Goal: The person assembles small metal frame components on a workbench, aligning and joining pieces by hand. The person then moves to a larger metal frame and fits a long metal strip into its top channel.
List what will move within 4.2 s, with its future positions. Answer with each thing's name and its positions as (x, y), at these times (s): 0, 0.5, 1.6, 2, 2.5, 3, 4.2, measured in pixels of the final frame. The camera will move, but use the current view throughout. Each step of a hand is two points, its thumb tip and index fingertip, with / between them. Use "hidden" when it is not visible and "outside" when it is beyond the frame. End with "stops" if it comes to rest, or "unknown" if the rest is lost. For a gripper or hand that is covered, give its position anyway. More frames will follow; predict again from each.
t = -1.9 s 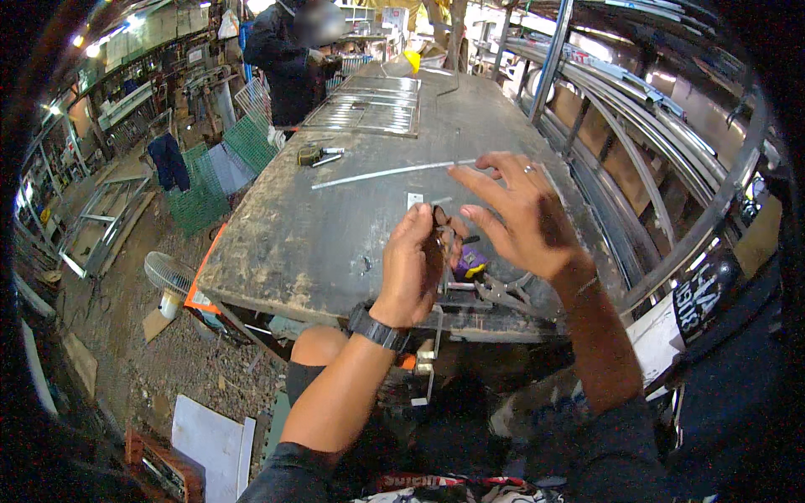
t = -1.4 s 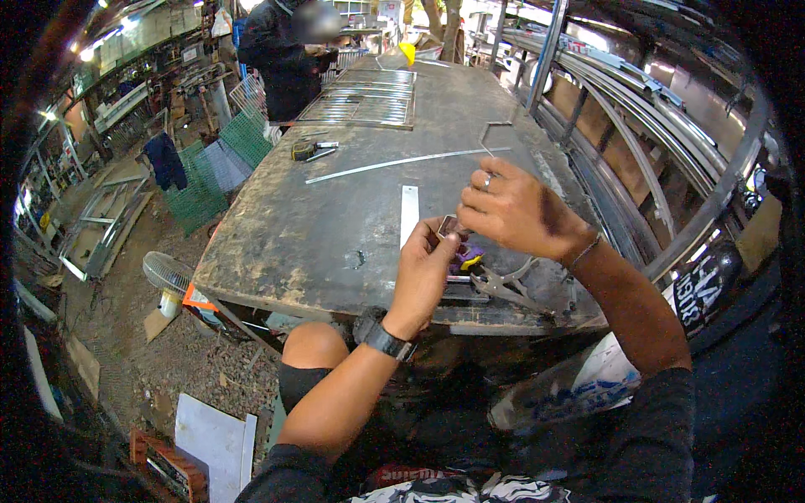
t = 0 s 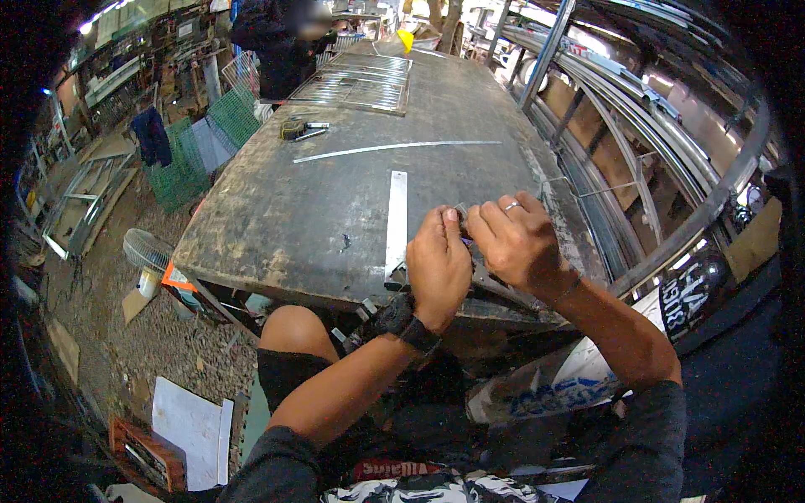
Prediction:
long metal strip with square zigzag bends: (453, 221) (452, 222) (478, 218) (477, 234) (488, 237) (492, 238) (488, 228)
left hand: (451, 210)/(455, 218) (435, 184)/(453, 190) (482, 230)/(474, 219) (472, 206)/(495, 218) (470, 220)/(495, 224) (479, 227)/(494, 245) (485, 233)/(493, 236)
right hand: (479, 233)/(484, 229) (536, 172)/(527, 149) (515, 144)/(486, 142) (477, 156)/(458, 146) (494, 148)/(478, 145) (500, 139)/(477, 144) (540, 126)/(481, 118)

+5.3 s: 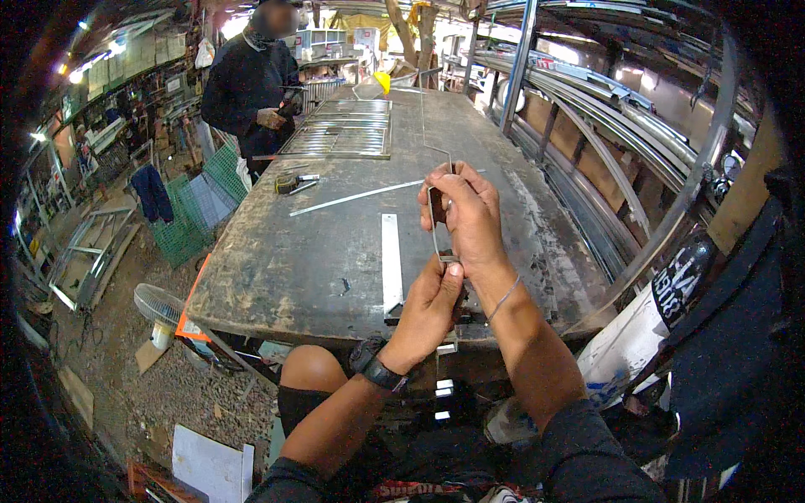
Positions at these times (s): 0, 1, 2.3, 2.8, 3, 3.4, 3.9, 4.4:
long metal strip with square zigzag bends: (447, 258) (445, 259) (431, 270) (432, 274) (431, 277) (436, 280) (434, 264) (449, 270)
left hand: (456, 264)/(463, 274) (454, 259)/(465, 269) (411, 232)/(447, 262) (412, 234)/(447, 271) (411, 236)/(447, 273) (419, 239)/(460, 274) (420, 227)/(457, 257) (438, 244)/(455, 284)
right hand: (436, 174)/(429, 182) (448, 173)/(447, 184) (433, 191)/(411, 198) (435, 195)/(409, 205) (449, 189)/(419, 192) (451, 156)/(436, 149) (451, 163)/(431, 152) (422, 151)/(445, 199)

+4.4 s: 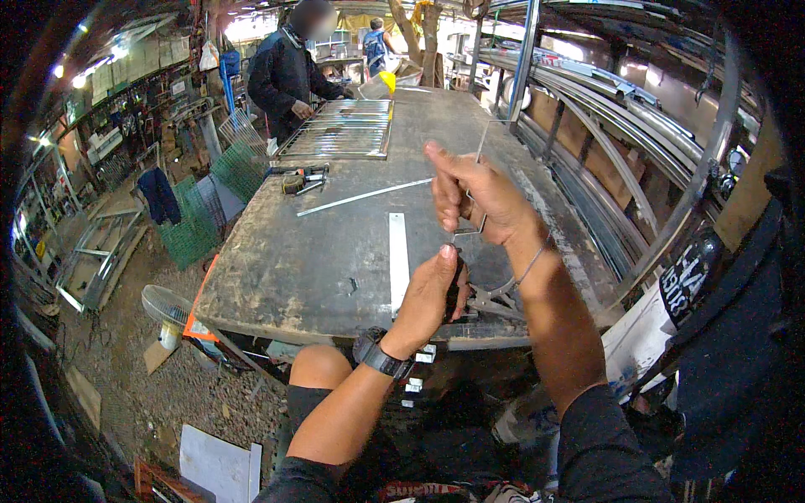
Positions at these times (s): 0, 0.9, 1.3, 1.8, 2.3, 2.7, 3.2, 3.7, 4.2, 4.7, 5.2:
long metal strip with square zigzag bends: (455, 269) (455, 269) (455, 272) (432, 271) (435, 269) (464, 269) (465, 281) (459, 281) (447, 278) stops
left hand: (445, 243)/(462, 283) (437, 248)/(457, 286) (434, 247)/(460, 287) (412, 228)/(447, 269) (421, 230)/(460, 257) (469, 258)/(470, 247) (472, 261)/(476, 281) (467, 258)/(465, 281) (448, 249)/(454, 272) (449, 249)/(452, 272) (453, 246)/(462, 270)
right hand: (427, 150)/(451, 198) (427, 167)/(459, 204) (434, 170)/(463, 209) (486, 124)/(432, 154) (443, 152)/(421, 160) (466, 146)/(439, 152) (450, 132)/(454, 162) (443, 122)/(452, 165) (451, 123)/(445, 174) (448, 129)/(437, 160) (453, 230)/(441, 220)

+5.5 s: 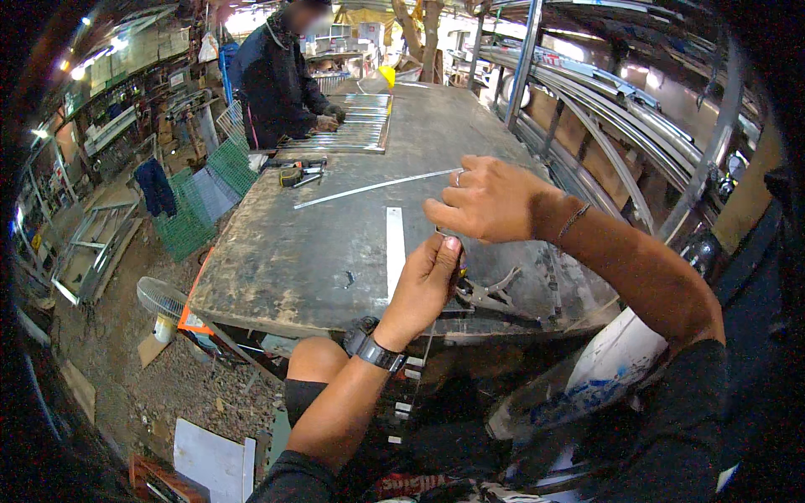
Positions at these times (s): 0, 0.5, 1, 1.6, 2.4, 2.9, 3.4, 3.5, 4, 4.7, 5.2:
long metal strip with square zigzag bends: (450, 267) (439, 262) (420, 252) (409, 260) (432, 271) (430, 275) (435, 265) (429, 261) (430, 264) (420, 254) (420, 222)
left hand: (453, 238)/(460, 262) (434, 229)/(452, 248) (393, 209)/(416, 209) (364, 196)/(411, 224) (403, 212)/(437, 259) (405, 216)/(437, 262) (406, 218)/(443, 240) (400, 215)/(436, 234) (402, 218)/(434, 236) (374, 206)/(403, 206) (395, 219)/(374, 198)
right hand: (452, 221)/(447, 210) (431, 209)/(399, 186) (413, 284)/(406, 268) (420, 277)/(416, 269) (466, 167)/(448, 199) (456, 170)/(440, 205) (448, 171)/(439, 173) (439, 203)/(442, 173) (429, 236)/(424, 201) (414, 266)/(411, 250) (434, 249)/(427, 227)

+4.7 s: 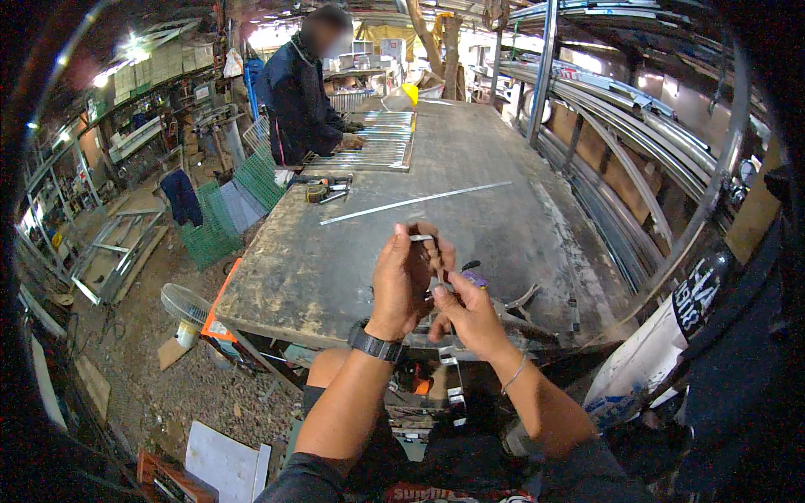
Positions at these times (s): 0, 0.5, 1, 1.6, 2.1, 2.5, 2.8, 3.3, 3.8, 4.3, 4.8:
long metal strip with square zigzag bends: (440, 270) (440, 240) (441, 250) (442, 252) (453, 243) (448, 236) (436, 238) (426, 236) (432, 240) (434, 246) (436, 249)
left hand: (397, 224)/(424, 224) (416, 236)/(397, 216) (415, 248)/(397, 241) (418, 250)/(403, 247) (423, 256)/(405, 232) (395, 241)/(396, 202) (371, 232)/(397, 205) (370, 229)/(368, 210) (377, 261)/(377, 226) (405, 275)/(374, 236) (403, 275)/(375, 231)
right hand: (434, 282)/(433, 266) (453, 266)/(447, 245) (456, 264)/(449, 248) (459, 266)/(454, 250) (471, 253)/(463, 238) (466, 255)/(456, 237) (445, 259)/(437, 241) (442, 282)/(434, 240) (444, 277)/(440, 236) (444, 281)/(443, 244) (438, 285)/(443, 245)

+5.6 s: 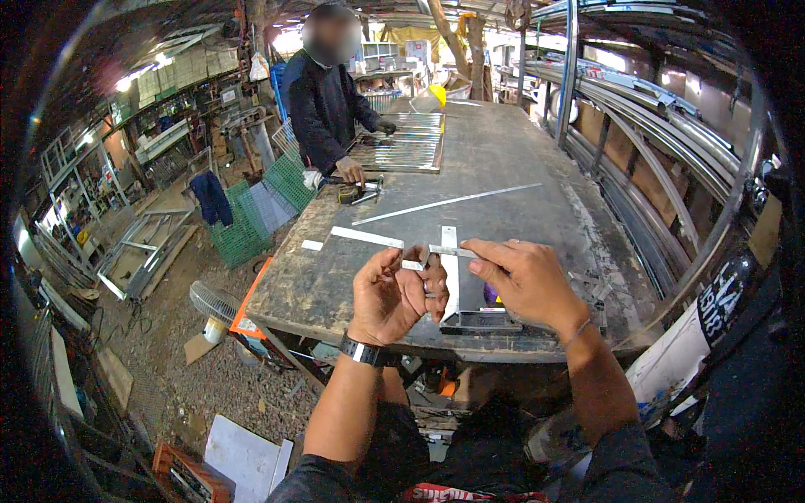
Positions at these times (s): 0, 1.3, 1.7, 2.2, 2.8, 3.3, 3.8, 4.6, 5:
long metal strip with square zigzag bends: (458, 251) (448, 251) (451, 251) (456, 254) (460, 258) (444, 246) (428, 256) (423, 246) (436, 243)
left hand: (387, 242)/(427, 251) (384, 241)/(416, 262) (396, 230)/(426, 263) (421, 234)/(444, 267) (424, 237)/(447, 269) (403, 228)/(379, 209) (351, 228)/(344, 223) (351, 225)/(349, 229) (353, 252)/(334, 218)
right hand: (472, 270)/(470, 245) (462, 267)/(459, 247) (459, 202)/(441, 195) (360, 203)/(394, 230) (367, 207)/(397, 239) (397, 209)/(391, 194) (373, 231)/(363, 208) stops

